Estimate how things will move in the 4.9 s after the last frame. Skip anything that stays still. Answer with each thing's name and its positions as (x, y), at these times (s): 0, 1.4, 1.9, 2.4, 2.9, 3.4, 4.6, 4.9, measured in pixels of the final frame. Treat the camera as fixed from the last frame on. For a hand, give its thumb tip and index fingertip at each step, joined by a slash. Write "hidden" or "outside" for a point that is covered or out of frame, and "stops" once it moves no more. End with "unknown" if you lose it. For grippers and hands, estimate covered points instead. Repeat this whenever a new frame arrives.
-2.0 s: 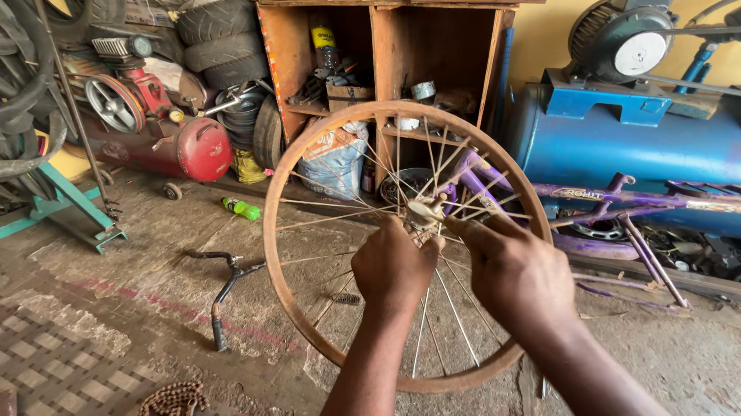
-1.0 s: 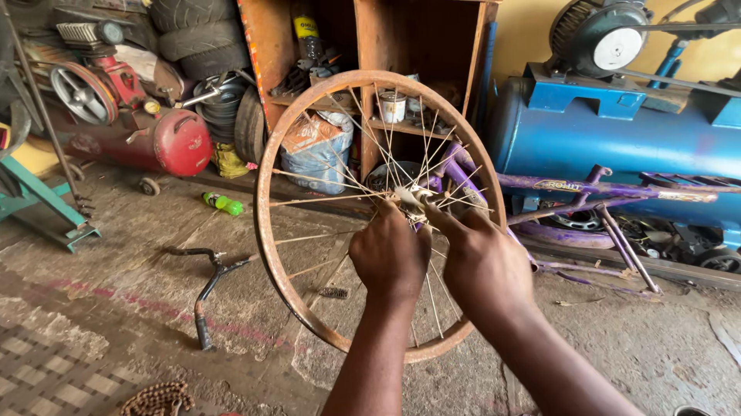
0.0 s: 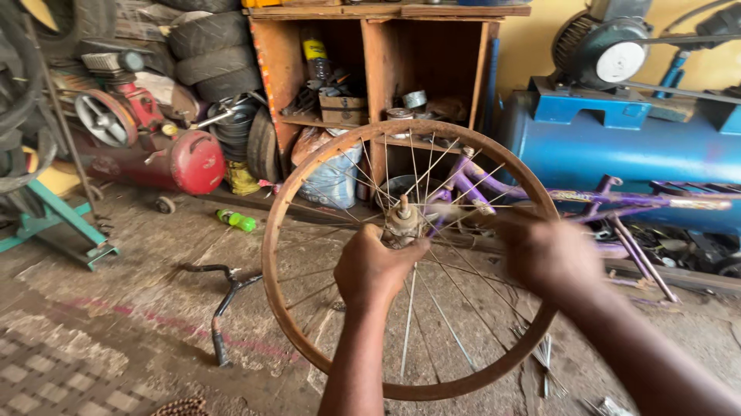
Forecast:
rusty spoked bicycle wheel: (408, 251) (394, 229) (414, 220) (431, 224) (415, 214) (391, 205) stops
small cream toothbrush: (463, 213) (454, 197) (434, 212) (432, 221) (464, 194) (466, 227) (417, 242) (391, 200)
left hand: (428, 246)/(388, 245) (423, 235)/(385, 240) (435, 250)/(397, 235) (445, 260)/(407, 243) (435, 245)/(396, 239) (422, 231)/(378, 223) (410, 240)/(379, 228) (410, 235)/(382, 224)
right hand: (499, 227)/(479, 222) (488, 226)/(472, 212) (464, 204)/(444, 201) (478, 198)/(452, 206) (500, 193)/(481, 194) (485, 239)/(465, 212) (438, 255)/(429, 226) (431, 240)/(407, 207)

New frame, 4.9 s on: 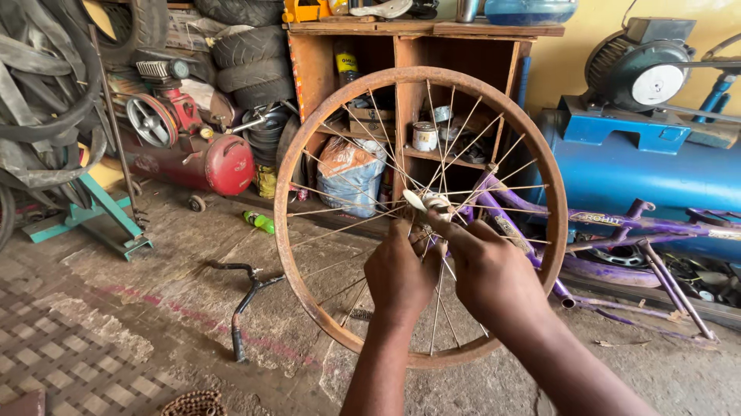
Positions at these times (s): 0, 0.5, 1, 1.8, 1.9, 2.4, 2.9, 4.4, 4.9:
rusty spoked bicycle wheel: (424, 216) (429, 222) (420, 233) (424, 220) (427, 221) (438, 215) (439, 213) (444, 242) (435, 239)
small cream toothbrush: (426, 210) (454, 227) (512, 215) (467, 266) (455, 255) (442, 230) (434, 236) (465, 245) (479, 266)
left hand: (441, 247)/(414, 233) (443, 247)/(417, 236) (419, 240)/(403, 245) (381, 218)/(372, 249) (385, 221)/(379, 254) (392, 227)/(393, 244) (395, 224)/(395, 248) (436, 234)/(420, 246) (432, 233)/(413, 248)
right hand: (463, 252)/(441, 218) (493, 262)/(468, 241) (542, 243)/(533, 243) (504, 305)/(486, 275) (477, 299)/(473, 262) (460, 250)/(447, 234) (456, 270)/(444, 245) (477, 264)/(464, 253) (497, 285)/(486, 271)

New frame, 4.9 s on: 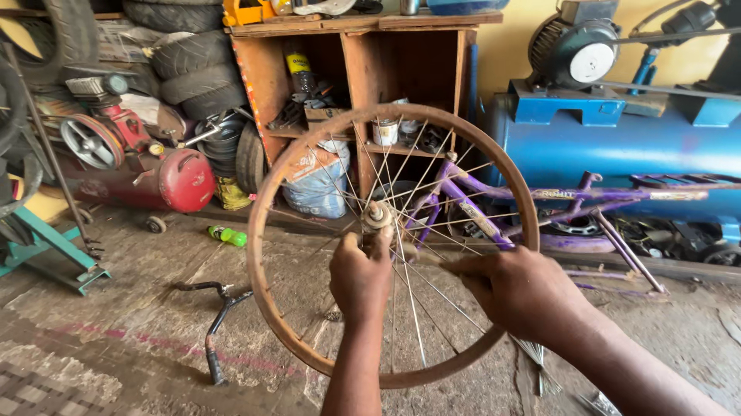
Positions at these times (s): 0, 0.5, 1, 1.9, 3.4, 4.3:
rusty spoked bicycle wheel: (391, 238) (403, 238) (407, 240) (396, 240) (389, 232) (391, 236)
small cream toothbrush: (434, 260) (410, 245) (444, 253) (451, 256) (458, 224) (414, 239)
left hand: (387, 232)/(372, 249) (391, 228)/(375, 243) (394, 228)/(370, 237) (388, 237)/(398, 251) (336, 233)/(393, 218) (393, 232)/(394, 233)
right hand: (452, 277)/(442, 264) (436, 250)/(418, 246) (482, 274)/(450, 253) (474, 257)/(481, 264) (460, 252)/(456, 253) (427, 257)/(420, 251)

